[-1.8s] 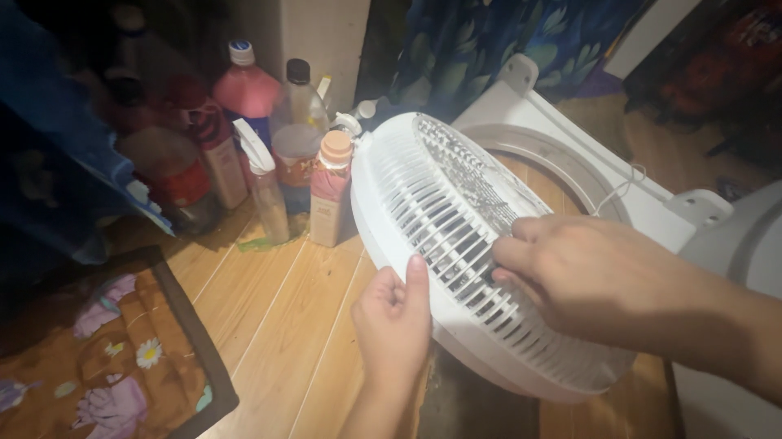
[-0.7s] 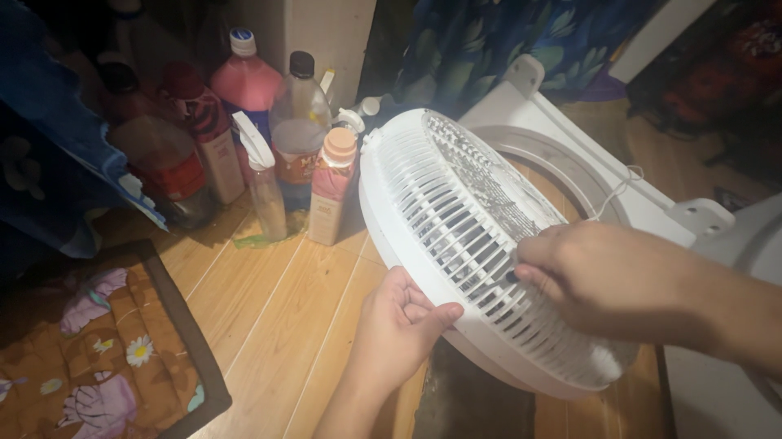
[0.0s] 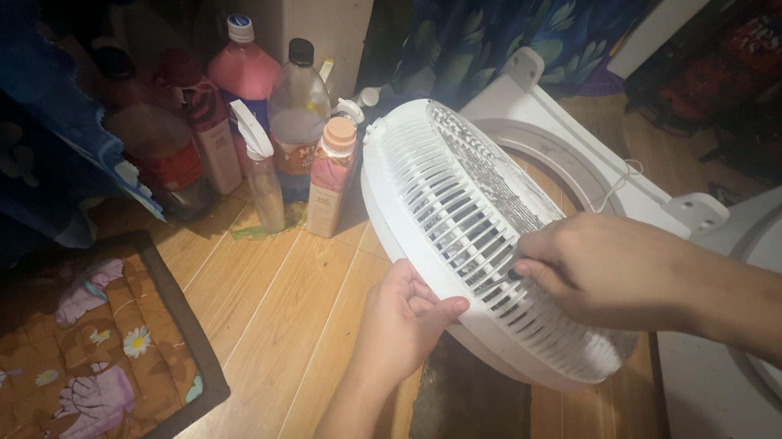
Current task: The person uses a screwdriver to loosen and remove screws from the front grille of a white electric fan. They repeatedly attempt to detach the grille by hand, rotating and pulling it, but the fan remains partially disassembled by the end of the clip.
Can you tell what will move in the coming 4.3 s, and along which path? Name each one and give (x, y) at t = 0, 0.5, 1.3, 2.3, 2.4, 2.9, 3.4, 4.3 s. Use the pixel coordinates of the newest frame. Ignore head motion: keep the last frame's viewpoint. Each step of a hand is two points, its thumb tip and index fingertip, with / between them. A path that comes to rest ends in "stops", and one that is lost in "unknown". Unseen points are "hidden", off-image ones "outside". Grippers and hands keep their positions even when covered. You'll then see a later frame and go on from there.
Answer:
white electric fan: (484, 232) (473, 227) (476, 219) (473, 220) (478, 219) (485, 213) (485, 209) (487, 227)
black-handled screwdriver: (516, 271) (506, 276) (497, 289) (493, 272) (498, 273) (495, 294) (492, 291) (546, 281)
left hand: (462, 303)/(447, 278) (459, 306)/(447, 280) (452, 308)/(437, 277) (441, 297)/(429, 268) (446, 300)/(434, 274) (449, 310)/(437, 282) (449, 303)/(436, 279) (438, 309)/(426, 283)
right hand: (519, 270)/(541, 289) (509, 274)/(529, 294) (513, 302)/(516, 299) (489, 267)/(513, 287) (499, 266)/(516, 285) (501, 299)/(504, 298) (498, 301)/(503, 296) (528, 296)/(530, 283)

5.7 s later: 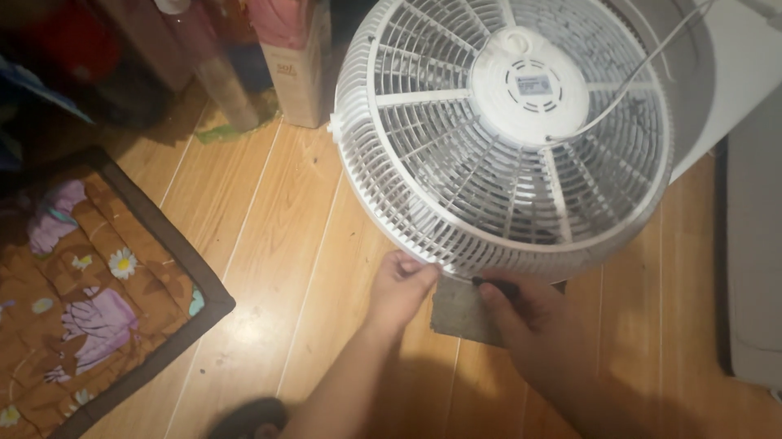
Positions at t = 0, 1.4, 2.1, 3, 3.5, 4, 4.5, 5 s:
white electric fan: (503, 122) (481, 139) (487, 150) (487, 157) (481, 156) (476, 155) stops
black-handled screwdriver: (495, 287) (486, 292) (476, 310) (470, 302) (462, 307) (467, 306) (472, 305) (478, 304)
left hand: (434, 266)/(421, 256) (461, 291)/(483, 286) (458, 291)/(471, 301) (472, 307)/(472, 296) (456, 308)/(465, 289) (459, 302)/(460, 306) (463, 304)/(459, 303) (481, 313)/(472, 307)
right hand: (489, 296)/(486, 280) (479, 289)/(483, 278) (475, 291)/(469, 304) (477, 298)/(490, 304) (489, 321)/(489, 316) (463, 306)/(478, 306) (475, 297)/(488, 317) (493, 330)/(503, 320)

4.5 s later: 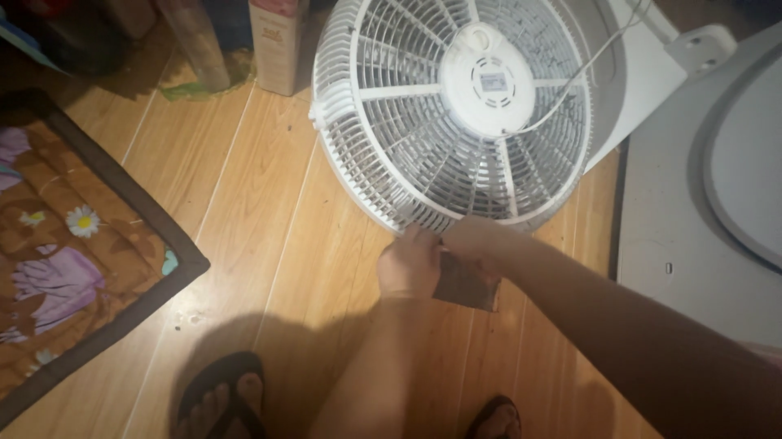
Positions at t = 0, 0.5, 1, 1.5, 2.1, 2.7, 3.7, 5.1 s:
left hand: (442, 244)/(438, 243) (460, 249)/(451, 244) (454, 246)/(444, 243) (452, 245)/(443, 242) (455, 245)/(447, 242) (450, 246)/(448, 243) (448, 247)/(450, 239) (447, 241)/(453, 235)
right hand: (450, 241)/(459, 259) (466, 265)/(474, 259) (466, 245)/(466, 239) (456, 245)/(462, 258) (462, 254)/(459, 247) (445, 241)/(463, 265) (463, 257)/(459, 243) (459, 237)/(455, 243)

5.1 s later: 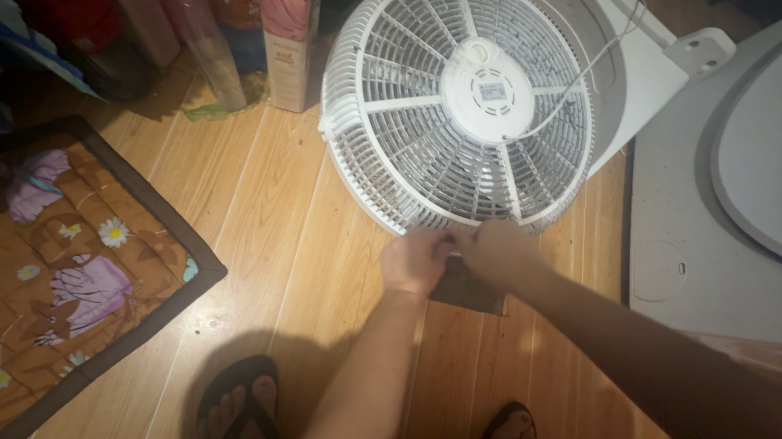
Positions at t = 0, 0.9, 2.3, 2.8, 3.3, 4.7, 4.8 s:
right hand: (460, 239)/(457, 245) (470, 261)/(463, 247) (454, 230)/(456, 249) (457, 265)/(470, 251) (455, 246)/(475, 253) (468, 260)/(460, 249) (456, 250)/(467, 239)

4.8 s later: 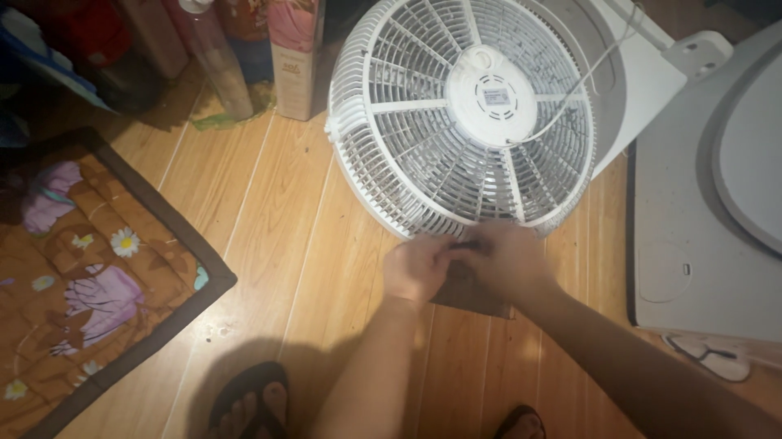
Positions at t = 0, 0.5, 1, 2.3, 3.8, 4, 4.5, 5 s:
black-handled screwdriver: (466, 245) (458, 248) (465, 244) (452, 243) (448, 240) (464, 248) (448, 244) (469, 225)
left hand: (449, 250)/(453, 242) (459, 254)/(456, 240) (451, 249)/(458, 247) (460, 252)/(449, 243) (449, 249)/(450, 240) (445, 248)/(448, 242) (452, 253)/(446, 242) (418, 254)/(406, 244)
right hand: (459, 258)/(469, 247) (463, 260)/(460, 251) (449, 251)/(469, 250) (463, 254)/(451, 246) (454, 255)/(454, 245) (454, 257)/(465, 242) (459, 265)/(446, 249) (480, 213)/(470, 214)

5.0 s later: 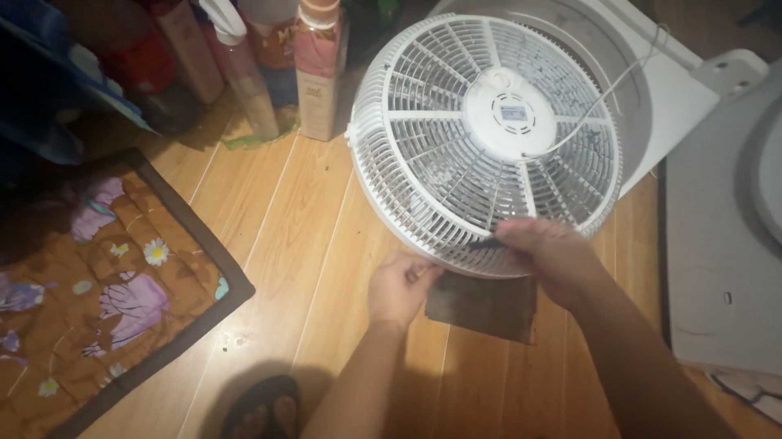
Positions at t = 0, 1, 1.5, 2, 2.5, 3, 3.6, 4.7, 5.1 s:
black-handled screwdriver: (491, 243) (514, 227) (475, 245) (459, 256) (455, 253) (454, 251) (452, 250) (466, 247) (436, 246)
left hand: (439, 270)/(427, 260) (440, 251)/(445, 257) (408, 254)/(406, 247) (425, 232)/(442, 221) (423, 232)/(438, 221) (451, 264)/(456, 249) (454, 265)/(459, 249) (443, 256)/(442, 243) (433, 265)/(441, 245)
right hand: (502, 231)/(493, 231) (534, 220)/(527, 217) (484, 246)/(483, 237) (467, 252)/(469, 245) (466, 250)/(468, 244) (450, 257)/(466, 256) (450, 267)/(469, 261) (452, 258)/(487, 271) (461, 270)/(442, 258)

